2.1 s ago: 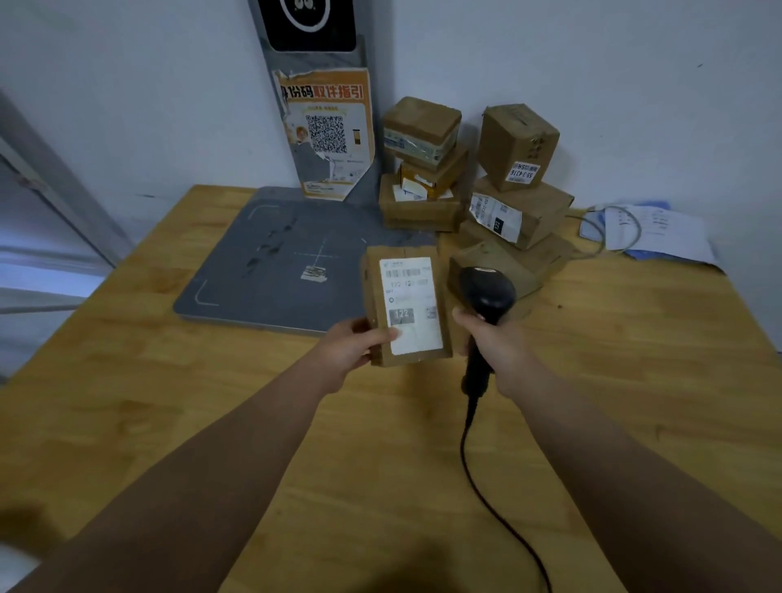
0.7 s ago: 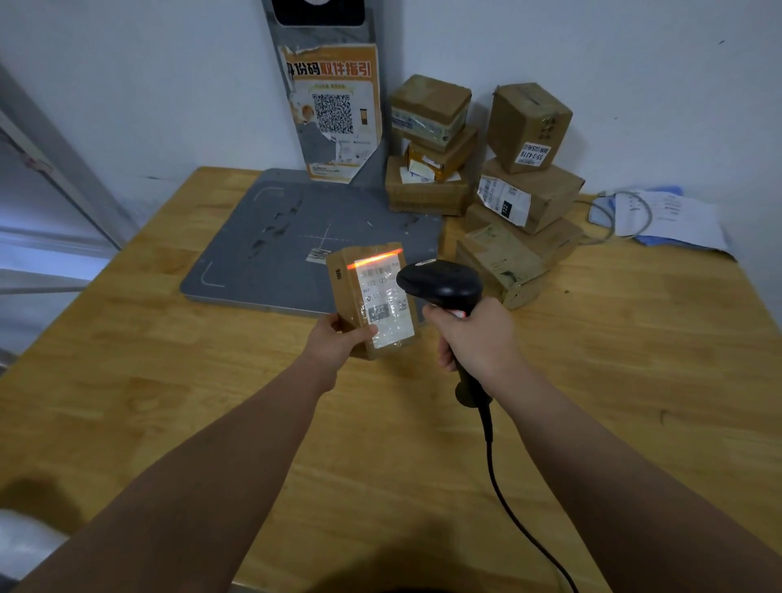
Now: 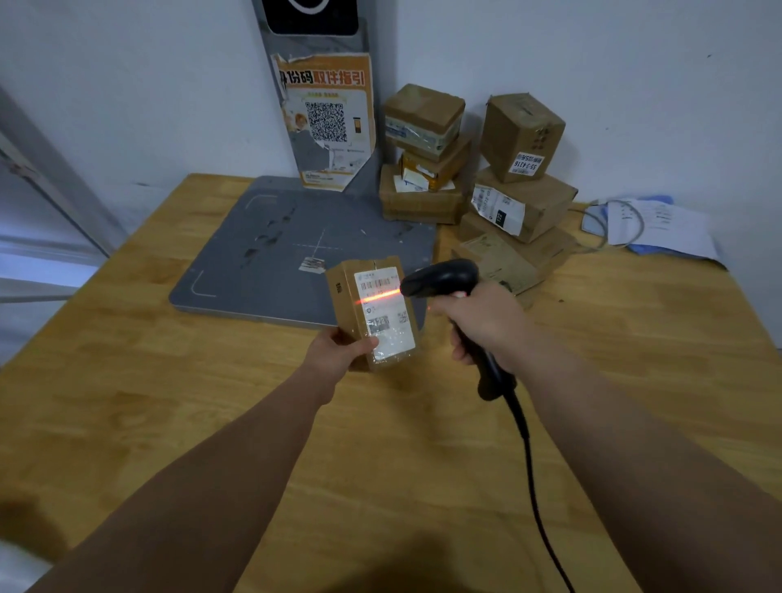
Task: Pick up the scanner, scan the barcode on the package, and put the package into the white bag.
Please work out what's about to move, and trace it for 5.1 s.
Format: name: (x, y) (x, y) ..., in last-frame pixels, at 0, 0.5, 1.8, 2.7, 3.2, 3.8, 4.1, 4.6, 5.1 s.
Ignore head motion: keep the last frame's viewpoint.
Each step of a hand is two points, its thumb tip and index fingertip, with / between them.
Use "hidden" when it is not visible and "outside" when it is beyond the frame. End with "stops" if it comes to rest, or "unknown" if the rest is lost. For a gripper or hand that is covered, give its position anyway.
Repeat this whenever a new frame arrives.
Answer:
black corded barcode scanner: (466, 312) (462, 297) outside outside (472, 465) (586, 306) (561, 266) (544, 283) (550, 319)
small cardboard box with white QR label: (373, 312) (378, 319) outside outside stops
cardboard box with 150 label: (499, 264) (499, 264) (499, 264) (499, 264) (499, 264) (499, 264) (494, 276) (463, 282) (486, 303)
left hand: (377, 340)/(363, 330) (380, 344)/(370, 341) outside outside (338, 460)/(333, 426) (472, 336)/(459, 320) (495, 291)/(475, 262) (502, 272)/(439, 279) (454, 311)/(455, 301)
right hand: (431, 303)/(441, 323) (421, 286)/(435, 304) outside outside (459, 470)/(471, 491) (570, 312)/(582, 317) (538, 266)/(547, 269) (517, 288)/(516, 285) (511, 323)/(515, 315)

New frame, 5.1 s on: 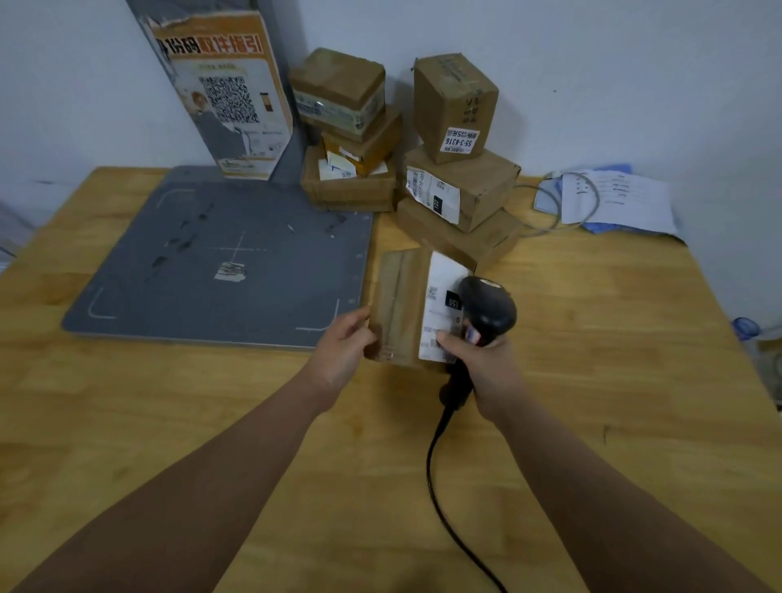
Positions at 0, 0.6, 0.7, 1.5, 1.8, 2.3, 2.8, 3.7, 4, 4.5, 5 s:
black corded barcode scanner: (479, 330) (443, 320) (424, 338) (472, 353) (435, 358) (435, 365) (442, 363) outside outside outside outside
cardboard box with 150 label: (419, 307) (382, 377) (387, 390) (389, 325) (356, 325) (344, 328) (343, 333) outside outside outside outside
left hand: (372, 327)/(378, 312) (368, 392)/(367, 317) (374, 391)/(371, 320) (371, 354)/(371, 337) (358, 351)/(343, 335) (347, 352)/(327, 336) (349, 358)/(330, 338) outside outside outside outside
right hand: (436, 337)/(441, 327) (407, 371)/(418, 328) (406, 402)/(403, 338) (436, 331)/(444, 330) (401, 347)/(413, 385) (407, 358)/(413, 397) (414, 357)/(420, 394) outside outside outside outside

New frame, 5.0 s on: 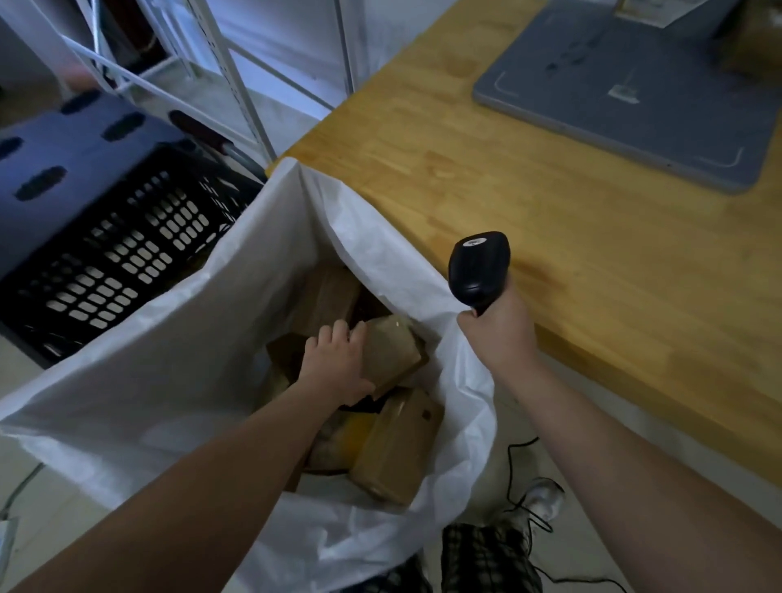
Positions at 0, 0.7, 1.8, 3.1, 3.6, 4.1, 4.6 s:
black corded barcode scanner: (479, 273) (661, 261) outside outside outside outside outside
cardboard box with 150 label: (385, 353) (411, 403) hidden hidden hidden hidden hidden
small cardboard box with 070 label: outside outside outside outside (547, 140) stops
small flat box with orange tape: outside outside outside outside outside outside (764, 159)
wide flat cardboard box with white label: outside outside outside (745, 94) (743, 195) (692, 226) (692, 226)
left hand: (376, 380)/(361, 317) (543, 258)/(532, 209) outside (721, 66)/(699, 68) (720, 107)/(686, 150) outside/(721, 139) outside
right hand: (467, 315)/(475, 277) (639, 291)/(659, 272) outside outside outside outside outside

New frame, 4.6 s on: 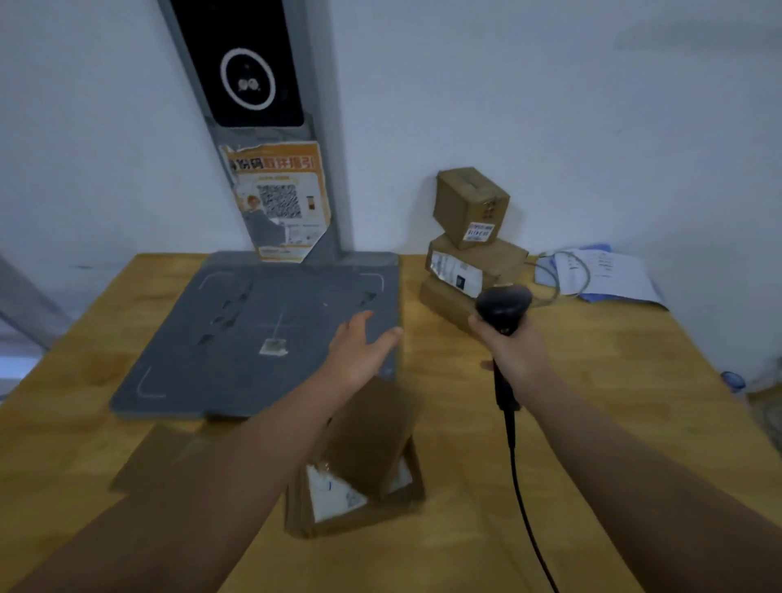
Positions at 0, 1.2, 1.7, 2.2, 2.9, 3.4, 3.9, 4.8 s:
black corded barcode scanner: (503, 333) (511, 257) (528, 334) (559, 428) (548, 460) (481, 508) (437, 524) (501, 531)
tall cardboard box with printed tape: (470, 207) (464, 219) (471, 284) (491, 409) (462, 464) (328, 482) (306, 483) (345, 472)
medium cardboard box with side label: (475, 265) (467, 287) (473, 366) (479, 472) (464, 511) (448, 556) stops
left hand: (400, 321)/(372, 306) (452, 214)/(423, 256) (456, 285)/(424, 311) (456, 326)/(453, 373) (466, 401)/(428, 385) (349, 551)/(314, 425) outside/(325, 486) (298, 523)/(241, 421)
right hand: (469, 313)/(490, 304) (486, 220)/(487, 254) (494, 293)/(495, 333) (526, 399)/(514, 419) (505, 443)/(496, 420) (444, 459)/(441, 442) (353, 523)/(375, 477) (445, 508)/(434, 450)

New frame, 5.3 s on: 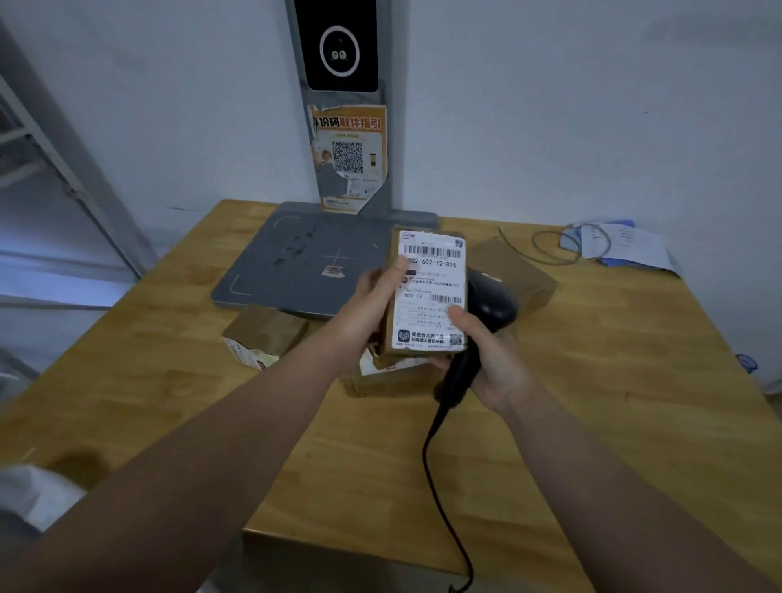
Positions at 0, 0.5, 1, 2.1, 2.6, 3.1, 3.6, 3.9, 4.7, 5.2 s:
black corded barcode scanner: (479, 328) (478, 312) (511, 317) (214, 504) (129, 592) outside (289, 447) (372, 380) (344, 325) (351, 315)
tall cardboard box with printed tape: (426, 292) (393, 288) (410, 291) (125, 466) outside outside outside stops
small cardboard box with 070 label: (264, 336) (264, 336) (264, 336) (264, 336) (264, 336) (264, 336) (264, 336) (264, 336) (269, 340) (271, 321)
left hand: (414, 260)/(394, 267) (393, 310)/(355, 288) (420, 313)/(374, 281) (115, 506)/(82, 493) outside outside (208, 474)/(194, 433) (270, 414)/(249, 382) (270, 375)/(301, 310) (273, 313)/(220, 288)
right hand: (444, 313)/(435, 304) (447, 314)/(453, 312) (482, 302)/(493, 344) (185, 542)/(204, 551) outside outside (290, 471)/(295, 477) (356, 386)/(367, 395) (327, 329)/(333, 330) (323, 318)/(336, 315)

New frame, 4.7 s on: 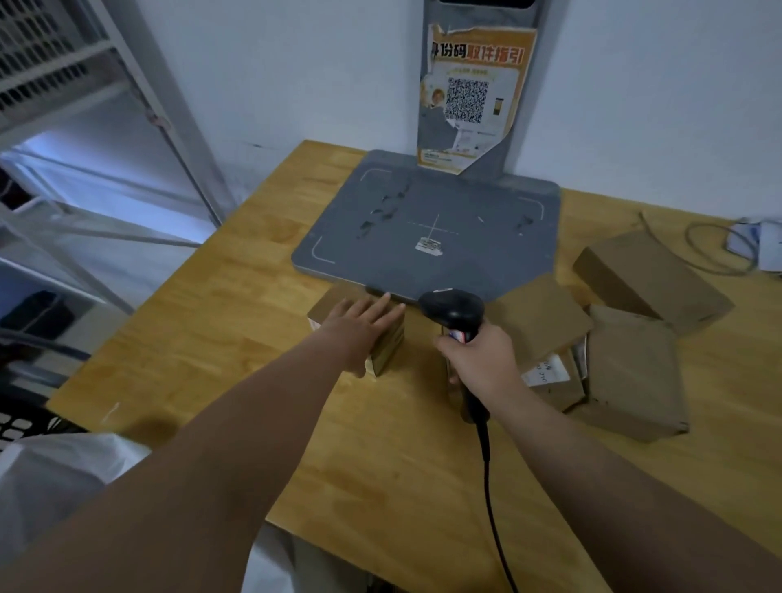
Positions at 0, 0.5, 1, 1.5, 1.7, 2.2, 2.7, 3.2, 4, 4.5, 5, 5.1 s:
black corded barcode scanner: (462, 337) (481, 332) (515, 302) (494, 313) (477, 348) (474, 393) (473, 405) (421, 467) outside outside outside outside
small cardboard box with 070 label: (357, 326) (367, 310) (427, 279) (418, 356) (381, 344) (364, 355) (354, 365) (320, 431) outside outside outside outside
left hand: (358, 371)/(400, 299) (376, 308)/(314, 265) (418, 312)/(407, 309) (405, 361)/(389, 317) (385, 349)/(362, 329) (371, 362)/(339, 349) (364, 370)/(332, 355) (321, 432)/(285, 417) outside outside outside outside
right hand: (439, 339)/(448, 341) (443, 331)/(459, 328) (469, 291)/(473, 276) (459, 307)/(462, 297) (455, 357)/(456, 372) (441, 383)/(459, 424) (438, 390)/(456, 431) (384, 494)/(397, 497) outside outside outside outside

